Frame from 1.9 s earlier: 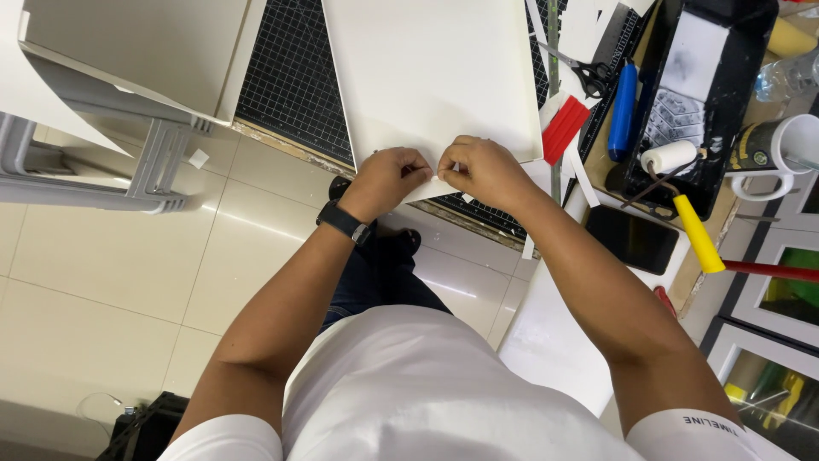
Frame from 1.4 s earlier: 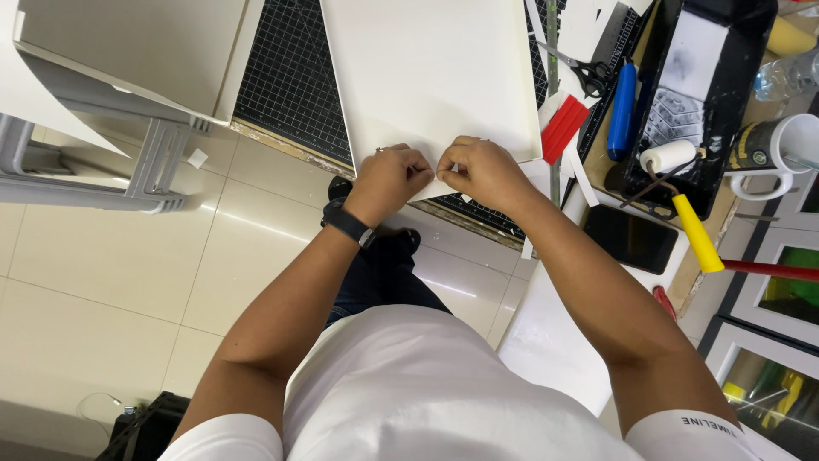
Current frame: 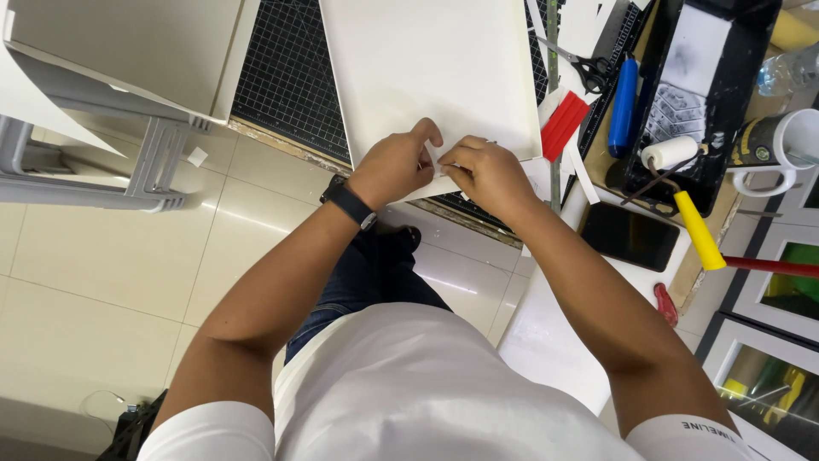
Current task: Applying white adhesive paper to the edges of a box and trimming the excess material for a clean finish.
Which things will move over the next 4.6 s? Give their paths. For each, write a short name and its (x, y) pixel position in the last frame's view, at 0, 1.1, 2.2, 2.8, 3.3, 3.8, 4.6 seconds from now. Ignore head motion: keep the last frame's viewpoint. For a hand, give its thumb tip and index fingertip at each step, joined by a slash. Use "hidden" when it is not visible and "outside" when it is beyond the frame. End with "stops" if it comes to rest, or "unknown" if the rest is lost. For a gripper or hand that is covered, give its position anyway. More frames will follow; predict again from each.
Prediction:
left hand: (428, 172)/(436, 147) (436, 169)/(461, 140) (433, 172)/(456, 134) (411, 168)/(431, 150) (418, 178)/(434, 147) (420, 179)/(434, 156) (410, 171)/(424, 156)

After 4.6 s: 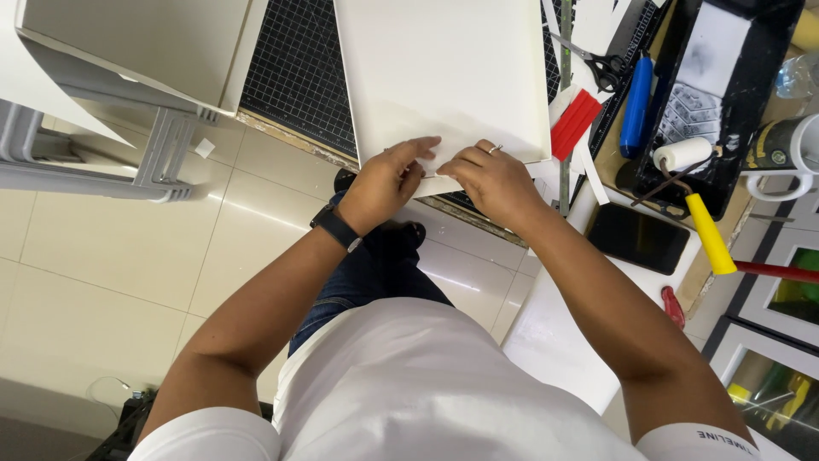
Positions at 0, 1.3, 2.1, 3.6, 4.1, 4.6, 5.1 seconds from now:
left hand: (417, 167)/(432, 153) (430, 172)/(436, 134) (432, 172)/(438, 135) (428, 193)/(445, 146) (432, 181)/(449, 138) (425, 193)/(447, 140) (436, 176)/(438, 173)

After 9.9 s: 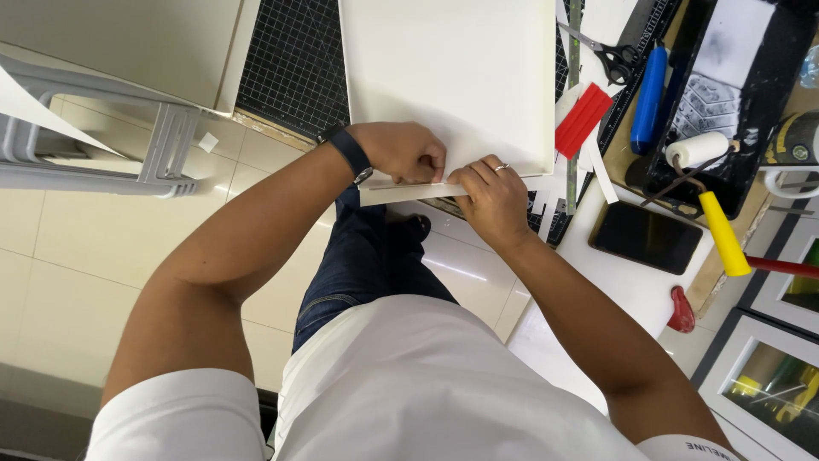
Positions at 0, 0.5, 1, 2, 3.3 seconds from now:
left hand: (430, 180)/(430, 182) (437, 181)/(437, 179) (442, 182)/(445, 172) (424, 175)/(435, 181) (407, 210)/(410, 157)
right hand: (458, 181)/(453, 182) (457, 183)/(453, 183) (456, 180)/(455, 185) (457, 180)/(453, 183) (464, 196)/(468, 164)

